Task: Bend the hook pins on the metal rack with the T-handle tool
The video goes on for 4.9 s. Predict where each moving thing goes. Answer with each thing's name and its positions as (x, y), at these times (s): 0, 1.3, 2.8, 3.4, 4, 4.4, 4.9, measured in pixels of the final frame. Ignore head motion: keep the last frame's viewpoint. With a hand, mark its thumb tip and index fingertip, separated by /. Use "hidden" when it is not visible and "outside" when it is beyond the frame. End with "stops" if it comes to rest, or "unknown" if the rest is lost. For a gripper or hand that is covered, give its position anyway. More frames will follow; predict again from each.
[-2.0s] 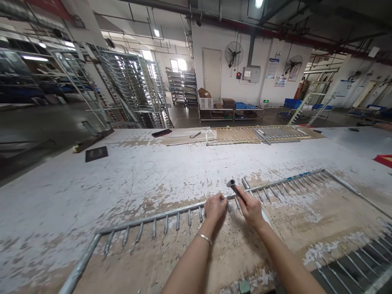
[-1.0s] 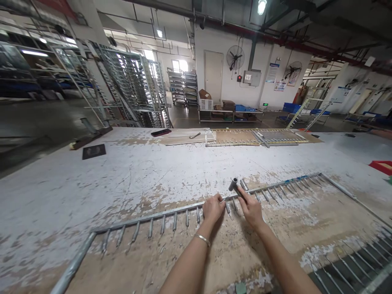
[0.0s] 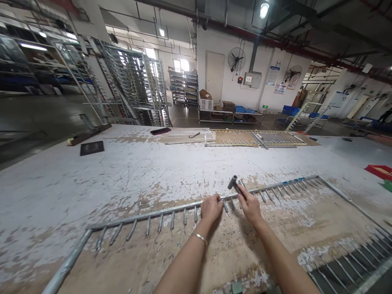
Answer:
gray metal T-handle tool: (235, 185) (233, 190) (227, 195) (235, 187) (237, 185) (238, 185) (249, 192)
right hand: (239, 195)/(237, 185) (239, 198)/(235, 189) (235, 201)/(231, 191) (238, 200)/(235, 188) (240, 196)/(238, 186) (240, 198)/(237, 187) (254, 200)/(252, 192)

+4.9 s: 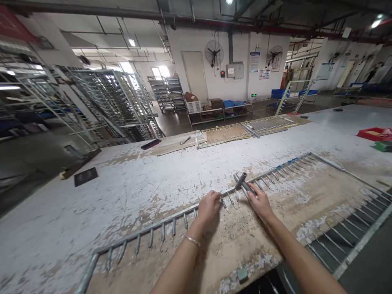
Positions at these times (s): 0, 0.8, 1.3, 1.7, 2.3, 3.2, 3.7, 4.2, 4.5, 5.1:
gray metal T-handle tool: (243, 184) (234, 181) (230, 187) (232, 186) (230, 182) (232, 179) (235, 180) (232, 183) (233, 187) (232, 188)
left hand: (219, 199)/(222, 197) (226, 195)/(224, 196) stops
right hand: (249, 191)/(247, 184) (238, 191)/(235, 181) (235, 193)/(230, 184) (238, 193)/(234, 183) (236, 191)/(232, 181) (238, 190)/(235, 180) (240, 191)/(237, 181) (237, 193)/(234, 183) stops

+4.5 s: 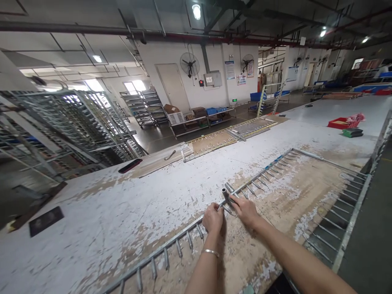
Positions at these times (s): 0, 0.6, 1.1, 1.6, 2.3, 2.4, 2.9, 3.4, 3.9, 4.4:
gray metal T-handle tool: (227, 196) (226, 198) (225, 191) (230, 182) (224, 199) (223, 194) (224, 189) (224, 195) (228, 185) (225, 194)
right hand: (233, 201)/(228, 193) (233, 203)/(228, 194) (233, 202)/(228, 192) (235, 192)/(232, 181) (231, 203)/(225, 195) (230, 203)/(225, 194) (231, 200)/(225, 190) (232, 201)/(226, 193) (234, 196)/(229, 187) (233, 202)/(227, 193)

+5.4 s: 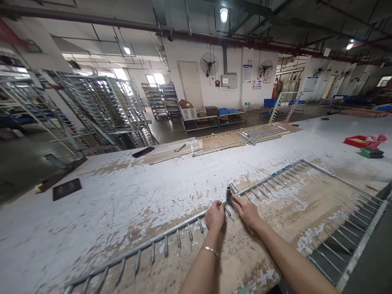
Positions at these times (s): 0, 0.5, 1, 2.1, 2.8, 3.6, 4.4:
gray metal T-handle tool: (230, 194) (233, 186) (247, 188) (233, 185) (234, 184) (238, 182) (234, 192)
left hand: (222, 204)/(222, 205) (222, 204)/(222, 206) (223, 206)/(225, 206) (231, 200)/(228, 203) (230, 202)/(228, 203) stops
right hand: (237, 202)/(232, 194) (238, 198)/(235, 186) (252, 196)/(250, 188) (240, 196)/(236, 185) (241, 194)/(236, 184) (243, 194)/(238, 184) (240, 198)/(236, 188)

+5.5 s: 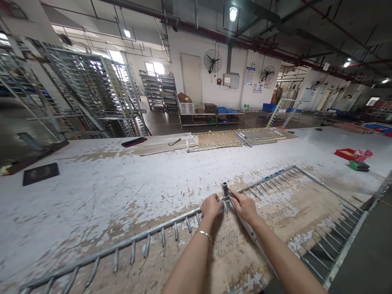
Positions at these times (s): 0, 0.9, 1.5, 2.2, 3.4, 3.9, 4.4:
gray metal T-handle tool: (227, 190) (227, 192) (229, 185) (226, 191) (223, 190) (243, 182) (250, 187)
left hand: (219, 203)/(219, 203) (219, 203)/(219, 203) (219, 203)/(219, 203) (219, 202)/(219, 203) (219, 202)/(218, 203) (220, 210)/(220, 206) (222, 207)/(226, 208)
right hand: (233, 199)/(230, 190) (234, 198)/(230, 189) (234, 197)/(230, 188) (233, 200)/(229, 190) (231, 200)/(226, 190) (246, 193)/(245, 183) (253, 194)/(253, 188)

